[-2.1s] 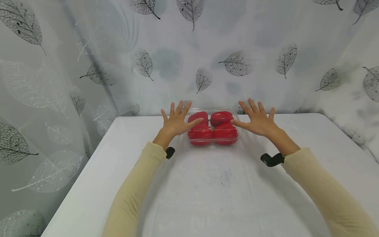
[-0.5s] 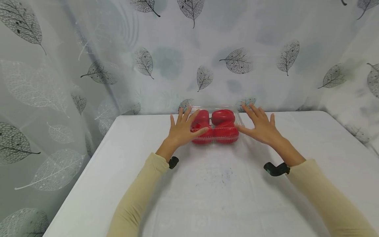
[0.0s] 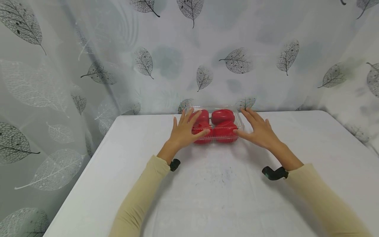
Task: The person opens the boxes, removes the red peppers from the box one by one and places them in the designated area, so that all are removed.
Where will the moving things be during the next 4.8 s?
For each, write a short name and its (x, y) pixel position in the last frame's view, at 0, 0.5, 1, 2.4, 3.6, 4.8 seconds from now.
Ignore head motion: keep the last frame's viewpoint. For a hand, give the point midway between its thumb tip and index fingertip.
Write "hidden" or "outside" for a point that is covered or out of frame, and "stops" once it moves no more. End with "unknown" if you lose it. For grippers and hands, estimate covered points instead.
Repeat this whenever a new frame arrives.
left hand: (206, 121) (206, 125) (205, 129) stops
right hand: (240, 120) (240, 124) (239, 127) (239, 130) (238, 126) (242, 127)

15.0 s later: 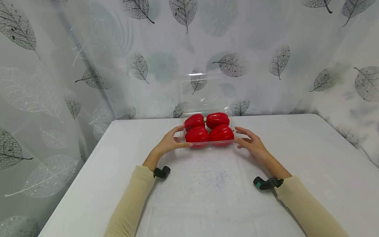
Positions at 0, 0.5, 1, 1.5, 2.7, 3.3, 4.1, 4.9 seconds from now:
right hand: (237, 133) (240, 131) (242, 129) (240, 129) (231, 133) (225, 133) stops

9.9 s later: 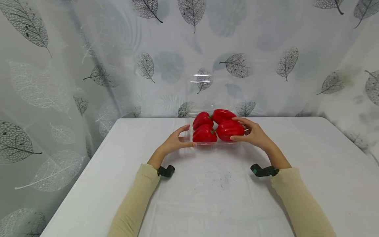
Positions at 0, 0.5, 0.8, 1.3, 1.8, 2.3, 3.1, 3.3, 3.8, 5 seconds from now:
red bell pepper: (230, 130) (231, 130) (231, 129) (233, 129) (234, 127) (239, 124) (244, 122) (246, 122) (248, 121) (253, 122)
right hand: (234, 128) (234, 126) (235, 126) (236, 125) (239, 123) (243, 121) (249, 119) (250, 118) (253, 118) (258, 118)

